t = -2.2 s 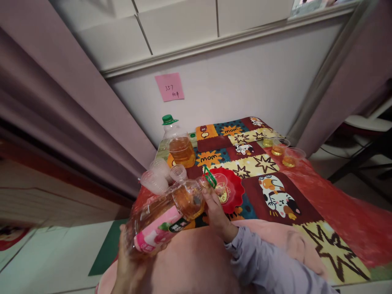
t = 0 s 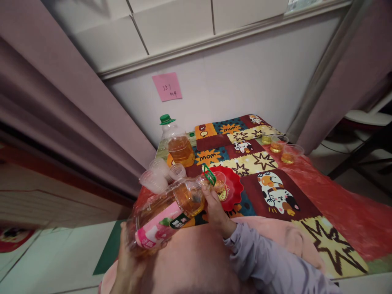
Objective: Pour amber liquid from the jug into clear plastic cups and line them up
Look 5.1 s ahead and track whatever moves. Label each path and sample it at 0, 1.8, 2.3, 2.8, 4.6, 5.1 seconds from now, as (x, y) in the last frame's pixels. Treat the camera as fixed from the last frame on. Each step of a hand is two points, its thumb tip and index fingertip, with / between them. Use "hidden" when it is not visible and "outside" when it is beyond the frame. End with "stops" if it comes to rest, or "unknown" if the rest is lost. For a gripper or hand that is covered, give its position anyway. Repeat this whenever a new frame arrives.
clear plastic cup: (219, 186) (219, 186) (219, 186) (219, 186) (306, 169) (305, 166)
right hand: (203, 184)/(197, 178) (200, 187)/(196, 180) (192, 193)/(193, 187) (168, 208)/(177, 189) (298, 167)/(314, 160) (300, 165)/(319, 159)

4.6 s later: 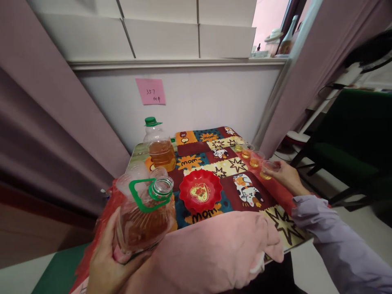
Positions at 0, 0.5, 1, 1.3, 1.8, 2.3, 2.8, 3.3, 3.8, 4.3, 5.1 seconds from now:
open plastic jug with pink label and green handle: (145, 219) (145, 220) (145, 221) (145, 221) (141, 227) (153, 232) (156, 234) (153, 234) (156, 232) (145, 231) (154, 220)
clear plastic cup: hidden hidden hidden hidden hidden hidden (157, 183) (155, 184) (153, 184) (198, 185) (200, 190)
right hand: (262, 169)/(272, 164) (264, 169)/(275, 164) (263, 168)/(274, 165) (262, 169)/(276, 163) (206, 168)/(205, 167) (159, 186)/(157, 187) (160, 186)/(160, 188) (157, 185)/(157, 188) (153, 183)/(155, 184) (201, 184)/(201, 187) (207, 190)/(206, 180)

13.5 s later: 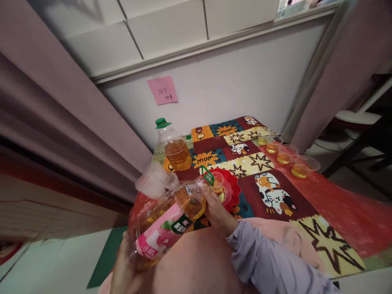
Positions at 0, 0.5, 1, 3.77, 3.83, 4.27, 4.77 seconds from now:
open plastic jug with pink label and green handle: (167, 220) (167, 222) (166, 225) hidden (151, 230) (148, 231) (152, 231)
clear plastic cup: (216, 185) (216, 185) (216, 185) (216, 185) (216, 185) (320, 184) (319, 182)
left hand: (143, 221)/(141, 215) (127, 223)/(143, 218) unknown
right hand: (202, 185)/(193, 184) (201, 186)/(195, 181) (188, 202)/(190, 193) (293, 163)/(303, 158) (292, 163)/(303, 157) (311, 186)/(321, 176) (307, 174)/(319, 166)

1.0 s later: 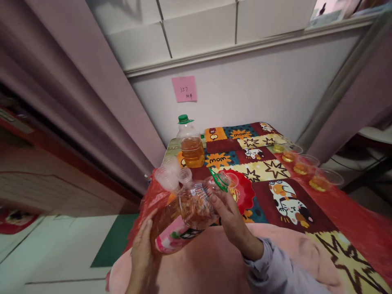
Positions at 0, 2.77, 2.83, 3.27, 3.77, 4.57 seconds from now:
open plastic jug with pink label and green handle: (187, 214) hidden (168, 218) (165, 218) (170, 219) (174, 225)
clear plastic cup: (231, 185) (231, 185) (231, 185) (347, 197) (345, 195) (343, 197)
right hand: (210, 195)/(209, 188) (313, 174)/(324, 170) (312, 173)/(324, 168) (332, 200)/(344, 191) (328, 187)/(343, 180) (184, 183)/(182, 184)

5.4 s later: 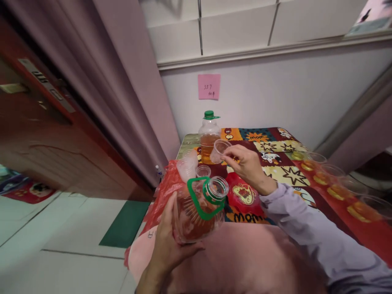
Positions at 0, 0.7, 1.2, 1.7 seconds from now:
open plastic jug with pink label and green handle: (199, 212) (199, 204) (203, 204) (206, 203)
clear plastic cup: (219, 151) (246, 186) (248, 186) (252, 186)
left hand: (203, 245)/(171, 194) (205, 235)/(177, 188) (208, 233)/(181, 187) (209, 234)/(181, 188)
right hand: (223, 157)/(223, 160) (247, 189)/(247, 190) (247, 189)/(254, 171) (246, 191)/(251, 168)

